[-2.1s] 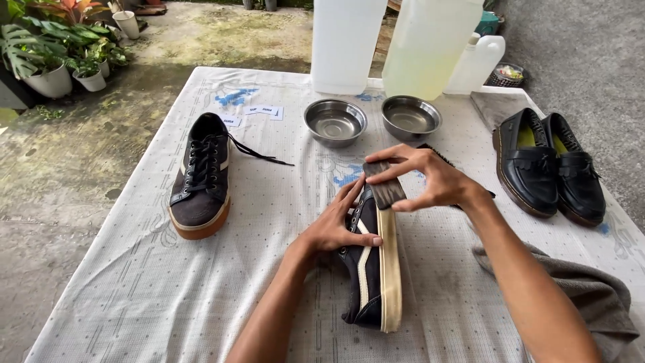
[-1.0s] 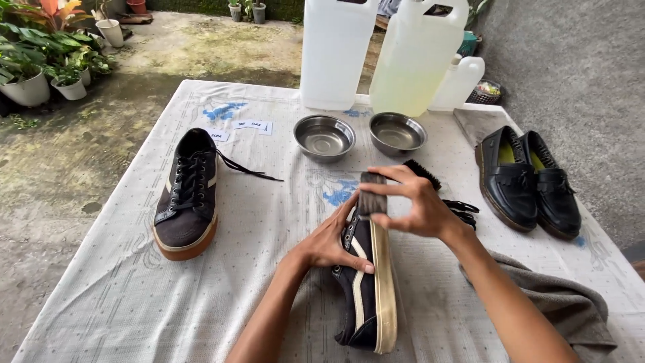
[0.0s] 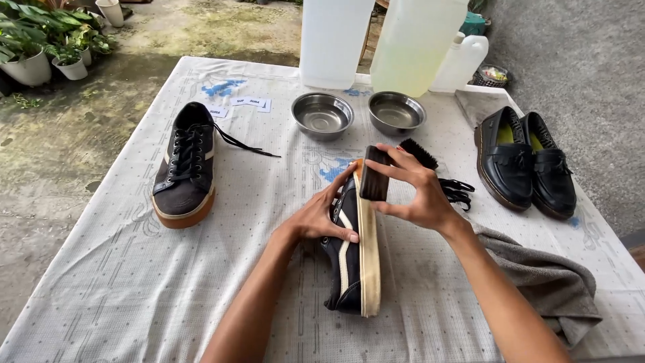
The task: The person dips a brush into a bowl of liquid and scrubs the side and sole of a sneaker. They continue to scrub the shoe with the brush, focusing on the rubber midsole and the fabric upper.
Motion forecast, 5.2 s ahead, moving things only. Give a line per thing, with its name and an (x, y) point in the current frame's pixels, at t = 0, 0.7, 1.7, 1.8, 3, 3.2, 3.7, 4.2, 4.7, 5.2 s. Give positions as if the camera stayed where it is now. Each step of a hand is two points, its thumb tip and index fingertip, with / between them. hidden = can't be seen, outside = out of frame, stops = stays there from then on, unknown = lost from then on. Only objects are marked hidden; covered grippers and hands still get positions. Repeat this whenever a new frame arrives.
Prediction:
black sneaker without laces: (354, 245) (355, 244) (359, 246) (357, 246) (360, 247) (362, 246) (363, 246) (368, 247) stops
dark wooden scrub brush: (375, 173) (382, 217) (368, 171) (369, 199) (367, 196) (372, 200) (376, 192) (377, 186) (391, 186) (406, 177)
right hand: (370, 207)/(367, 165) (383, 256)/(370, 218) (377, 199)/(356, 171) (379, 226)/(351, 198) (376, 230)/(352, 199) (385, 237)/(354, 207) (388, 224)/(362, 192) (378, 221)/(366, 175) (368, 210)/(392, 174) (377, 189)/(408, 166)

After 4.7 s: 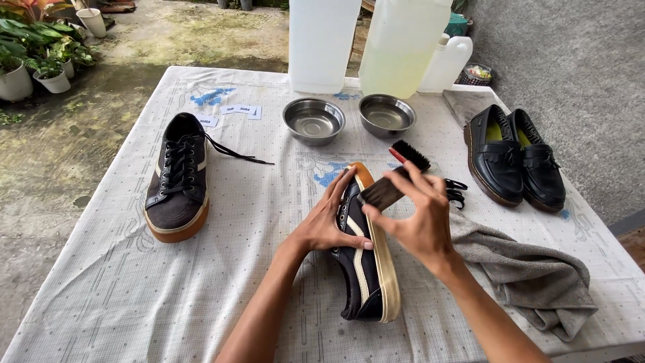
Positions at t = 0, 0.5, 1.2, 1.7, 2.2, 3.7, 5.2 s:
dark wooden scrub brush: (386, 190) (400, 180) (391, 186) (372, 204) (380, 205) (410, 205) (402, 217)
left hand: (377, 254)/(357, 164) (376, 255)/(361, 166) (379, 257)/(358, 169) (378, 256)/(356, 169) (370, 254)/(355, 173) (369, 260)/(355, 178) (357, 265)/(355, 178)
right hand: (364, 214)/(387, 177) (373, 193)/(401, 169) (364, 203)/(391, 179) (347, 221)/(377, 192) (354, 221)/(383, 190) (382, 221)/(410, 195) (375, 228)/(405, 206)

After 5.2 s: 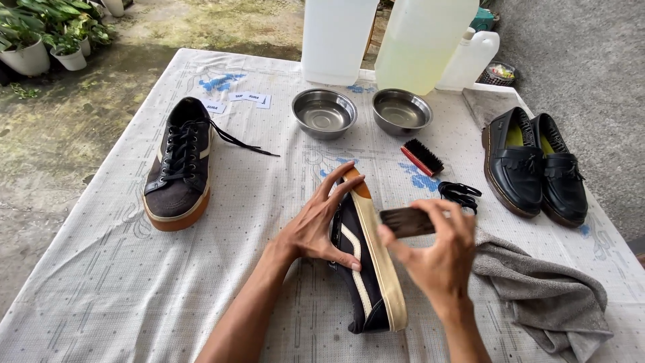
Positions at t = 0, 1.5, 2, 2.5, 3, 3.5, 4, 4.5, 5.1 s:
dark wooden scrub brush: (410, 221) (408, 260) (447, 267) (410, 303) (427, 312) (442, 311) (407, 320) (414, 321) (446, 314)
left hand: (359, 269)/(363, 176) (364, 270)/(366, 178) (365, 268)/(367, 178) (365, 269)/(365, 178) (365, 269)/(366, 179) (367, 270)/(377, 194) (370, 276)/(385, 202) (375, 279)/(388, 204) (370, 271)/(381, 193)
right hand: (381, 231)/(415, 209) (378, 274)/(403, 241) (410, 273)/(445, 249) (370, 316)/(407, 280) (390, 323)/(428, 293) (409, 316)/(447, 293) (370, 348)/(423, 299) (374, 342)/(427, 302) (414, 325)/(462, 296)

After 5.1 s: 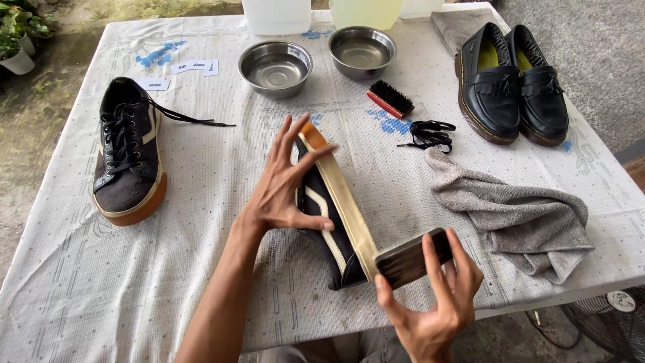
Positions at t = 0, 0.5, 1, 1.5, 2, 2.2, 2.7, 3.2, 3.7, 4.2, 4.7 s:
black sneaker without laces: (333, 208) (334, 209) (336, 209) (338, 209) (344, 212) (346, 211) (344, 211) (348, 208) stops
dark wooden scrub brush: (413, 259) (401, 265) (393, 268) (400, 266) (331, 145) (339, 122) (336, 117) (330, 122) (351, 98) (313, 113) (316, 111)
left hand: (334, 230)/(337, 147) (329, 211)/(313, 129) (328, 207)/(305, 126) (326, 208)/(303, 127) (335, 208)/(294, 117) (333, 210)/(293, 117) (332, 210)/(290, 118) (329, 201)/(296, 118) (329, 204)/(294, 117) (327, 201)/(291, 120) (328, 202)/(289, 121)
right hand: (382, 275)/(428, 239) (366, 285)/(418, 244) (358, 293)/(408, 249) (368, 291)/(414, 244) (312, 170)/(336, 124) (316, 146)/(344, 108) (314, 142)/(339, 99) (308, 147)/(331, 107) (327, 117)/(354, 79) (296, 141)/(310, 97) (295, 137)/(313, 97)

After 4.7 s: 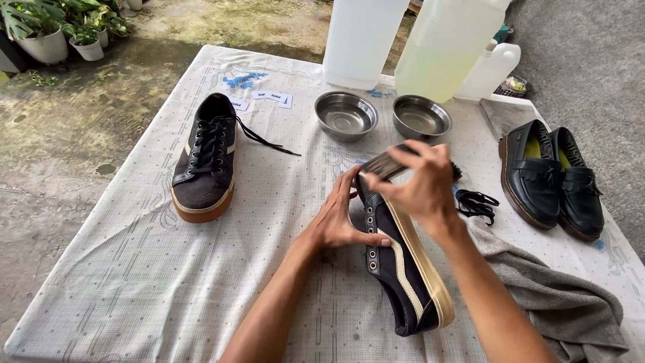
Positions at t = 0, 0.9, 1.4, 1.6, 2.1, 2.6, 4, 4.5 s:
dark wooden scrub brush: (389, 162) (421, 159) (396, 176) (423, 169) (417, 171) (391, 187) (398, 180) (416, 176)
right hand: (365, 180)/(387, 150) (402, 169)/(420, 148) (378, 196)/(392, 165) (400, 182)/(420, 161) (400, 185)/(413, 162) (375, 211)/(389, 171) (380, 204)/(395, 166) (398, 190)/(420, 165)

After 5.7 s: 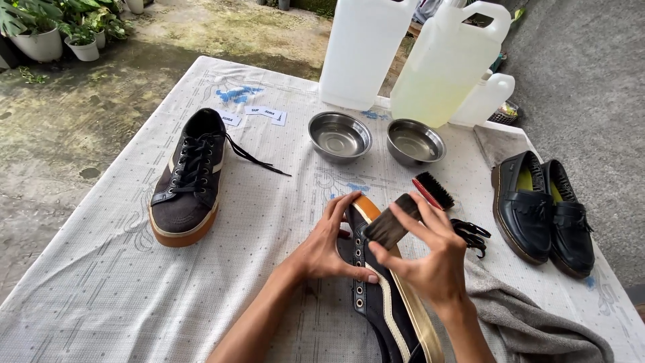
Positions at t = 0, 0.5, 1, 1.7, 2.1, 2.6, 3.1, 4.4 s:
dark wooden scrub brush: (392, 223) (416, 214) (444, 220) (397, 206) (381, 193) (378, 194) (398, 215) (435, 278)
left hand: (371, 281)/(360, 192) (382, 278)/(363, 191) (382, 280)/(362, 193) (382, 280)/(358, 191) (382, 280)/(352, 191) (383, 279)/(351, 192) (384, 281)/(359, 192) (368, 281)/(355, 205)
right hand: (373, 249)/(397, 205) (393, 232)/(423, 198) (424, 233)/(455, 205) (376, 226)/(398, 193) (368, 213)/(379, 182) (363, 217)/(374, 187) (377, 235)/(394, 204) (417, 301)/(435, 255)

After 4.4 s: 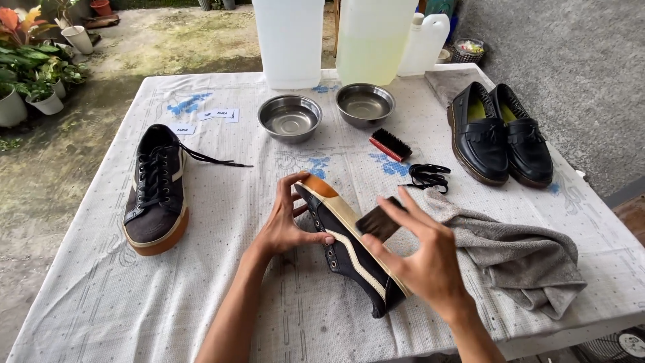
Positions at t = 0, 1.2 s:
right hand: (365, 242)/(381, 200) (377, 236)/(390, 184)

